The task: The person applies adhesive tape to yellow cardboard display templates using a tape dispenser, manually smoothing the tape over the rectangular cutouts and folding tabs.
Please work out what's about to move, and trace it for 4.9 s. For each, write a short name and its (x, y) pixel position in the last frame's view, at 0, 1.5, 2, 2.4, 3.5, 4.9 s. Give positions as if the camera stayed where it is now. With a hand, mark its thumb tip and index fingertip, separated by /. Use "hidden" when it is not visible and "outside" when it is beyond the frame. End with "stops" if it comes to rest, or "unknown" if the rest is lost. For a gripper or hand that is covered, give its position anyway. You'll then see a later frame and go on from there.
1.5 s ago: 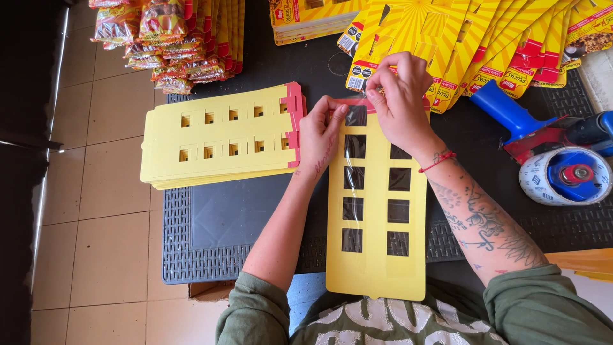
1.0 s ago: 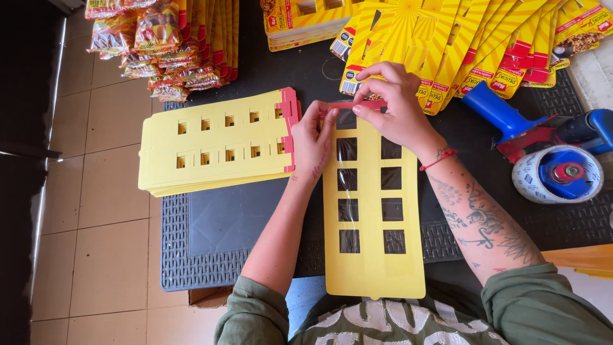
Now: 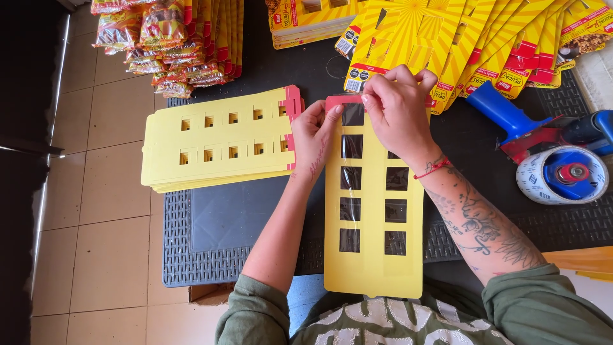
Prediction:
yellow cardboard display card with cutouts: (374, 195) (370, 199) (359, 193) (360, 195) (380, 85) (378, 113)
yellow cardboard display card with cutouts: (221, 136) (221, 136) (221, 136) (221, 136) (218, 140) (390, 196)
left hand: (339, 107)/(339, 99) (338, 105)/(342, 108) (308, 100)/(307, 100) (309, 101)/(306, 100) (290, 171)/(284, 151) (436, 184)/(472, 163)
right hand: (363, 92)/(366, 98) (355, 97)/(363, 110) (376, 97)/(372, 88) (372, 99)/(371, 95) (435, 62)/(441, 8) unknown

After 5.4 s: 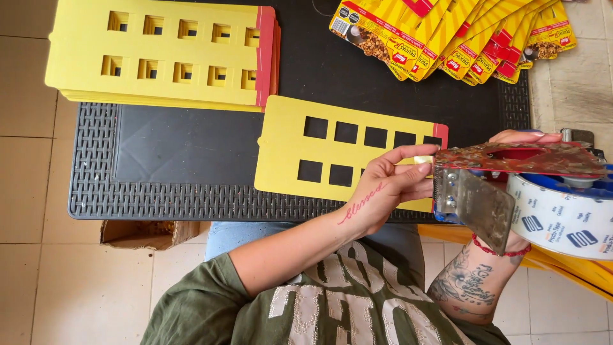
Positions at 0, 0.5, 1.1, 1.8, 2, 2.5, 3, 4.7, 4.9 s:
blue and red tape dispenser with tape roll: (536, 192) (552, 165) (533, 147) (522, 144) (514, 136) (501, 136) (497, 137) (560, 200) (536, 218)
left hand: (430, 164)/(437, 149) (317, 132)/(318, 131) (295, 110)/(294, 111) (294, 113)/(295, 107) (294, 122)/(267, 88) (292, 123)/(278, 95) (316, 129)/(334, 107) (403, 162)/(395, 117) (438, 191)/(449, 161)
right hand: (558, 145)/(558, 127) (593, 173)/(588, 162) (563, 153)/(548, 135) (577, 159)/(560, 134) (568, 150)/(559, 136) (559, 142)/(553, 136) (560, 141)/(553, 137) (590, 162)/outside (574, 188)/(569, 182)

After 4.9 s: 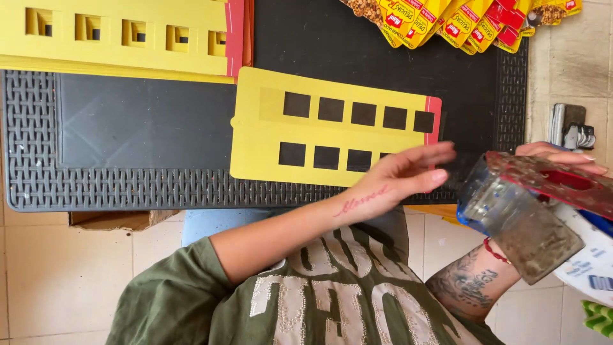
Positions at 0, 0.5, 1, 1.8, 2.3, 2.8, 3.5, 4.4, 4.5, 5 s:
blue and red tape dispenser with tape roll: (548, 209) (555, 210) (505, 180) (493, 170) (493, 172) (489, 172) (483, 176) (476, 175) stops
left hand: (439, 176)/(449, 140) (353, 142)/(350, 147) (275, 145)/(270, 155) (263, 152)/(247, 129) (292, 122)/(311, 119) (305, 122)/(312, 127) (286, 131)/(293, 109) (281, 167)/(266, 121) (283, 167)/(271, 120) (279, 172)/(266, 116)
right hand: (575, 170)/(570, 163) (567, 180)/(592, 169) (571, 167)/(554, 173) (567, 165)/(548, 148) (566, 168)/(546, 149) (560, 172)/(540, 156) (557, 172)/(540, 156) (550, 168)/(529, 155) (550, 169)/(527, 156) (545, 167)/(527, 155)

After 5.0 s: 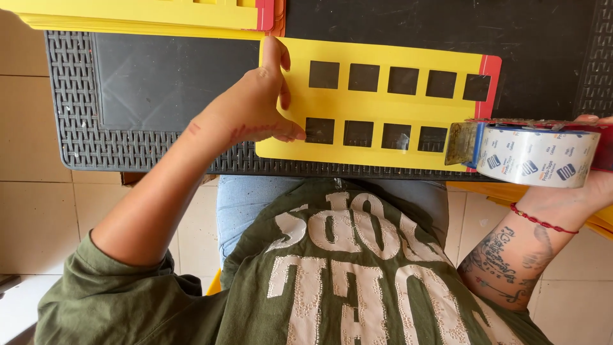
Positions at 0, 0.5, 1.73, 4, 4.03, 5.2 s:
yellow cardboard display card with cutouts: (148, 10) (148, 10) (148, 10) outside (275, 18) (374, 114)
blue and red tape dispenser with tape roll: (530, 152) (528, 152) (547, 164) outside outside outside
left hand: (301, 141)/(288, 79) (296, 143)/(257, 73) (356, 194)/(339, 111) (342, 102)/(342, 39) (367, 123)/(375, 59) (297, 90)/(301, 96)
right hand: outside/(607, 127) outside/(608, 125) outside unknown

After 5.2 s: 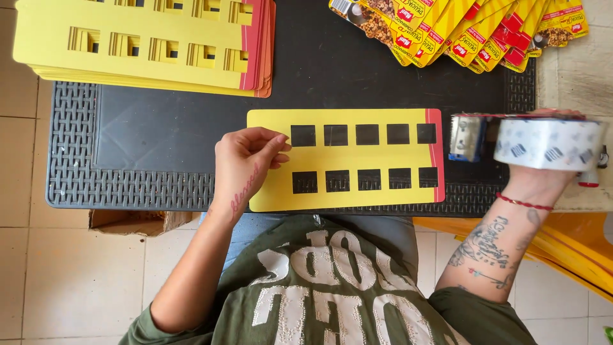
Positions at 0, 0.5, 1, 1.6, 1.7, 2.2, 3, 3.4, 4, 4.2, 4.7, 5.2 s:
yellow cardboard display card with cutouts: (347, 158) (347, 158) (347, 158) (347, 158) (347, 158) (347, 158) (347, 158) (347, 158) (347, 158) (352, 134) (357, 134) (357, 134)
blue and red tape dispenser with tape roll: (533, 141) (526, 151) (522, 147) (492, 124) (493, 122) (487, 116) (501, 115) (479, 137) (590, 156) (579, 206) (542, 236) (539, 259)
left hand: (285, 135)/(288, 140) (278, 125)/(277, 134) (280, 132)/(272, 126) (281, 132)/(267, 123) (281, 134)/(269, 126) (321, 156)/(334, 118) (358, 170)/(349, 116) (359, 171)/(350, 116) (356, 167)/(349, 114) (376, 158)/(371, 107) (436, 193)/(453, 182) (437, 208)/(437, 212)
right hand: (541, 115)/(562, 106) (583, 137)/(592, 128) (580, 130)/(578, 116) (548, 94)/(541, 104) (547, 95)/(539, 105) (543, 90)/(532, 91) (573, 85)/(564, 101) (540, 75)/(555, 64) outside (601, 162)/(591, 169) (558, 169)/(540, 181) (566, 178)/(539, 187)

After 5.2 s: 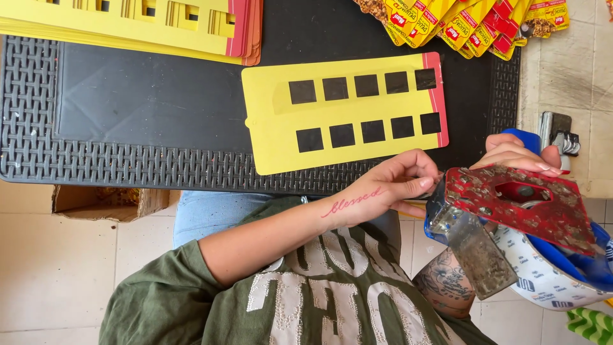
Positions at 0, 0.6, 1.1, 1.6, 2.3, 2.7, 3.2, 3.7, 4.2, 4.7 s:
blue and red tape dispenser with tape roll: (525, 228) (542, 175) (514, 113) (497, 100) (497, 98) (495, 98) (500, 96) (493, 103) (537, 118) (503, 112)
left hand: (430, 178)/(430, 182) (317, 140)/(310, 148) (291, 138)/(289, 142) (295, 137)/(294, 139) (290, 134)/(268, 126) (283, 133)/(254, 103) (383, 180)/(387, 122) (381, 178)/(385, 121) (381, 181)/(386, 123) (381, 105)/(366, 46)
right hand: (556, 148)/(529, 158) (586, 134)/(581, 142) (572, 89)/(554, 99) (570, 80)/(549, 63) (571, 83)/(547, 69) (566, 80)/(547, 68) (565, 68)/(546, 77) (565, 51)/(563, 62) (610, 52)/outside (496, 63)/(511, 43)

